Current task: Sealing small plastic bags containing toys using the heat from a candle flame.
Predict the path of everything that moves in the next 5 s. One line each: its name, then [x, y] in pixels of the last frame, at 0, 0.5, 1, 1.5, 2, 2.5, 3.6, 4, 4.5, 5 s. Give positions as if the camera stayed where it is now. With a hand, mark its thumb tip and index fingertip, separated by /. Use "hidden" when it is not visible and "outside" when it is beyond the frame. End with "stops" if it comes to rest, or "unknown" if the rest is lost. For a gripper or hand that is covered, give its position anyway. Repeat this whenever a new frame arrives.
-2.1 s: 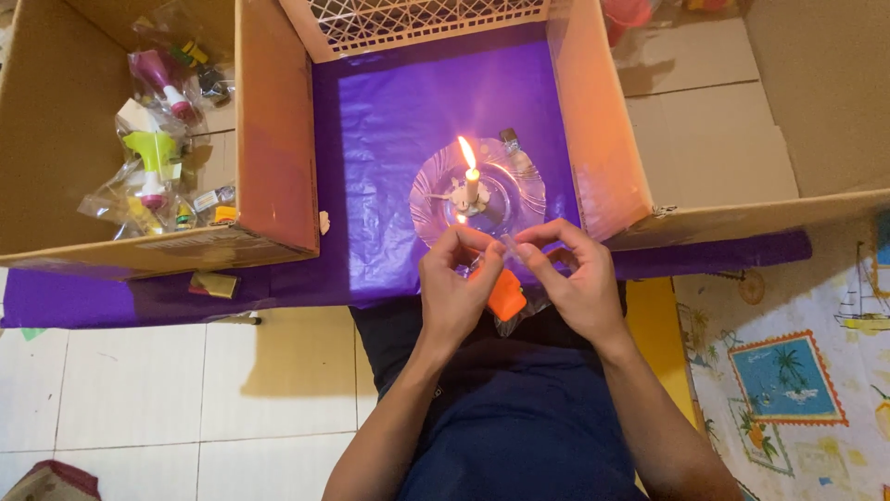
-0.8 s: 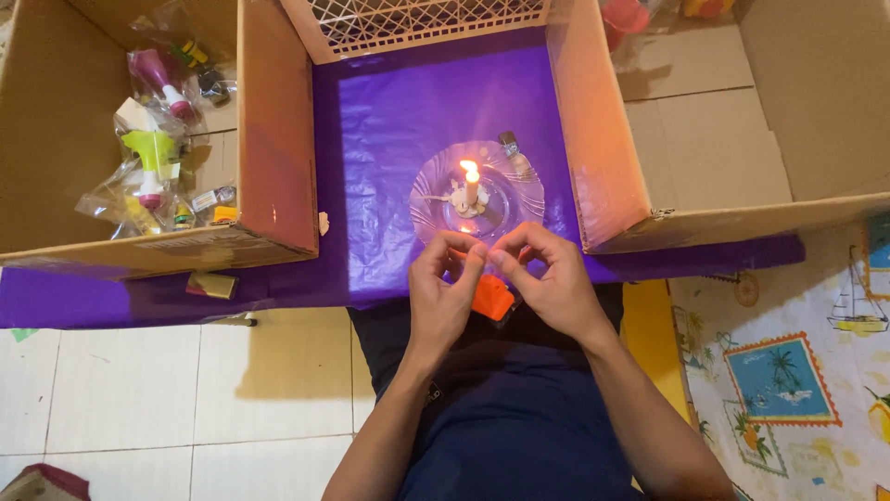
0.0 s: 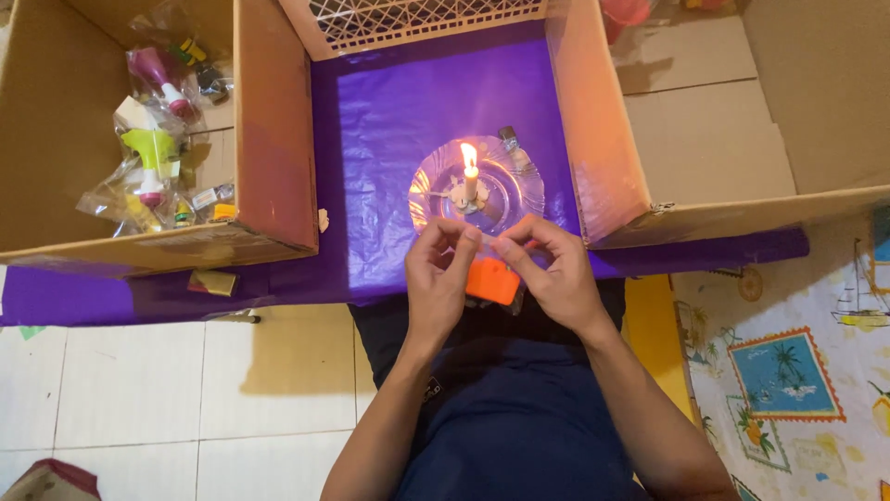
orange toy in a clear plastic bag: [492, 280] [493, 264] [483, 250] [472, 222] [476, 210] [482, 208] [474, 212] [481, 208] [509, 256] [506, 272]
left hand: [475, 226]/[478, 235] [475, 223]/[475, 222] [468, 208]/[468, 209] [453, 186]/[455, 189] [453, 181]/[455, 178] [457, 180]/[461, 181] [444, 185]/[446, 189] [453, 182]/[454, 184] [474, 233]/[464, 218] [487, 250]/[482, 232]
right hand: [496, 240]/[496, 248] [511, 226]/[507, 238] [499, 213]/[497, 227] [486, 191]/[488, 207] [492, 181]/[489, 195] [496, 179]/[494, 195] [489, 181]/[486, 194] [497, 177]/[492, 191] [519, 219]/[516, 227] [510, 239]/[509, 245]

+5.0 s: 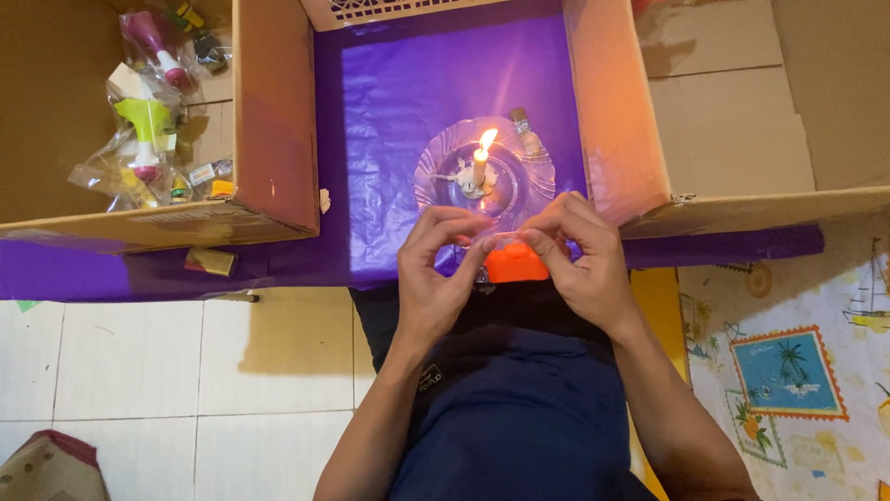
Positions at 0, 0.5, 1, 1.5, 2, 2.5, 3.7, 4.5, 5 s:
orange toy in a clear plastic bag: [515, 262] [512, 264] [512, 268] [514, 267] [502, 264] [498, 281] [497, 233] [480, 198] [481, 189]
left hand: [495, 238]/[492, 219] [499, 241]/[487, 199] [506, 250]/[500, 227] [497, 250]/[491, 228] [487, 237]/[487, 235] [501, 249]/[498, 249] [465, 212]/[465, 211] [445, 176]/[442, 175] [448, 169]/[447, 170]
right hand: [520, 228]/[519, 233] [512, 234]/[511, 240] [510, 237]/[507, 245] [517, 235]/[514, 241] [521, 235]/[516, 234] [512, 243]/[509, 244] [516, 186]/[516, 194] [503, 157]/[499, 165] [511, 153]/[507, 162]

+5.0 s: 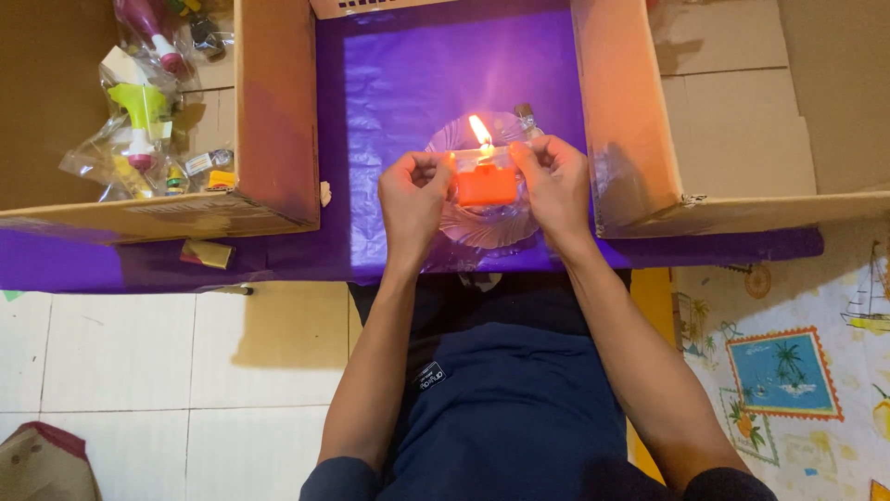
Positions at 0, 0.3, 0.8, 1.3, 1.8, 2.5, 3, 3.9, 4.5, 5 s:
orange toy in a clear plastic bag: [485, 184] [491, 179] [507, 180] [518, 222] [515, 270] [513, 278] [506, 253] [490, 199] [509, 224] [514, 262]
left hand: [453, 163]/[451, 164] [458, 161]/[458, 158] [476, 162]/[475, 159] [493, 186]/[492, 187] [507, 236]/[500, 234] [513, 237]/[510, 236] [503, 217]/[504, 214] [480, 162]/[484, 158] [503, 184]/[500, 179] [508, 218]/[507, 222]
right hand: [517, 148]/[513, 157] [523, 143]/[520, 157] [544, 145]/[539, 157] [562, 191]/[558, 202] [514, 233]/[514, 228] [513, 231]/[514, 243] [512, 212]/[510, 225] [495, 157]/[494, 167] [513, 178]/[515, 192] [512, 224]/[515, 234]

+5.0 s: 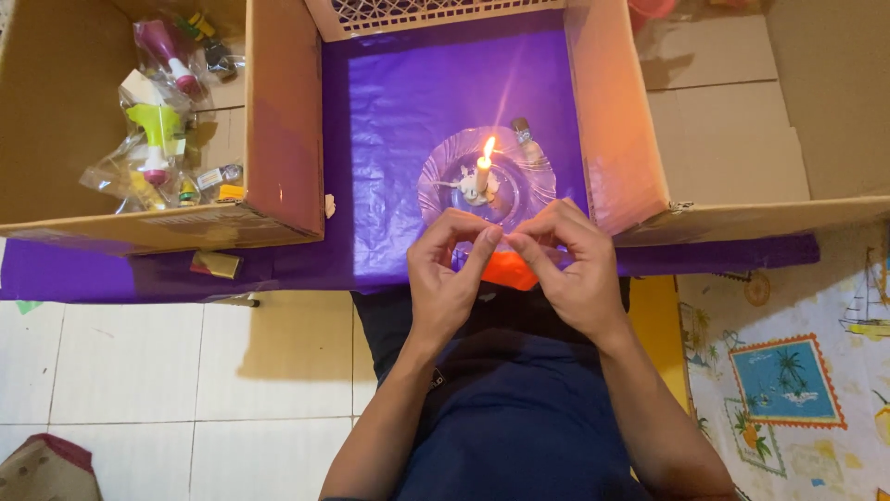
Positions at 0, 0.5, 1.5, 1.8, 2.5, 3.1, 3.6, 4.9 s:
orange toy in a clear plastic bag: [509, 269] [503, 273] [500, 217] [497, 211] [507, 271] [507, 288] [504, 287] [487, 207]
left hand: [502, 227]/[502, 230] [496, 236]/[493, 239] [488, 179]/[483, 183] [485, 174]/[479, 178] [496, 230]/[496, 225] [498, 250]/[498, 247] [496, 248]/[498, 240] [474, 176]/[478, 177]
right hand: [507, 233]/[510, 242] [501, 242]/[505, 250] [508, 173]/[505, 193] [501, 168]/[500, 184] [507, 232]/[510, 243] [502, 249]/[508, 264] [504, 253]/[506, 261] [493, 172]/[493, 180]

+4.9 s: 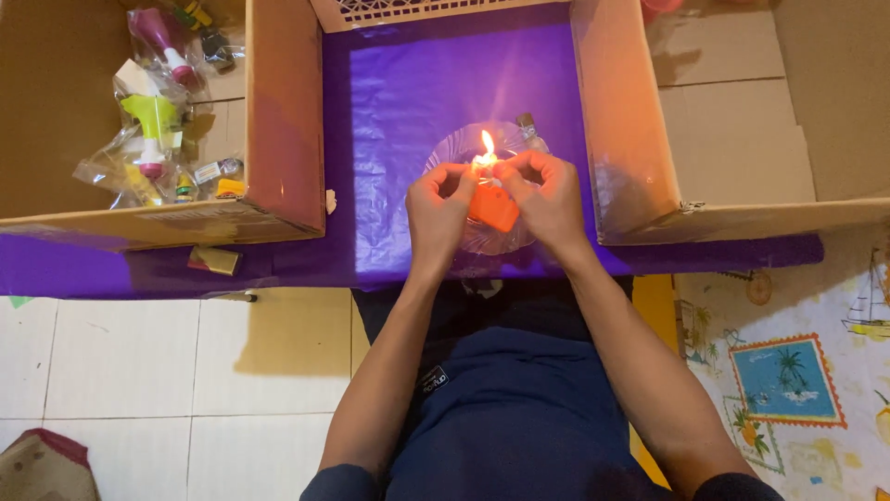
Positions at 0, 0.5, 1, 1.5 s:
orange toy in a clear plastic bag: [492, 205] [508, 212] [519, 264] [505, 272]
left hand: [480, 172]/[483, 173] [494, 176]/[495, 180] [511, 233]/[511, 227] [482, 228]/[488, 230]
right hand: [499, 169]/[498, 177] [512, 170]/[514, 180] [518, 232]/[517, 235] [523, 243]/[521, 245]

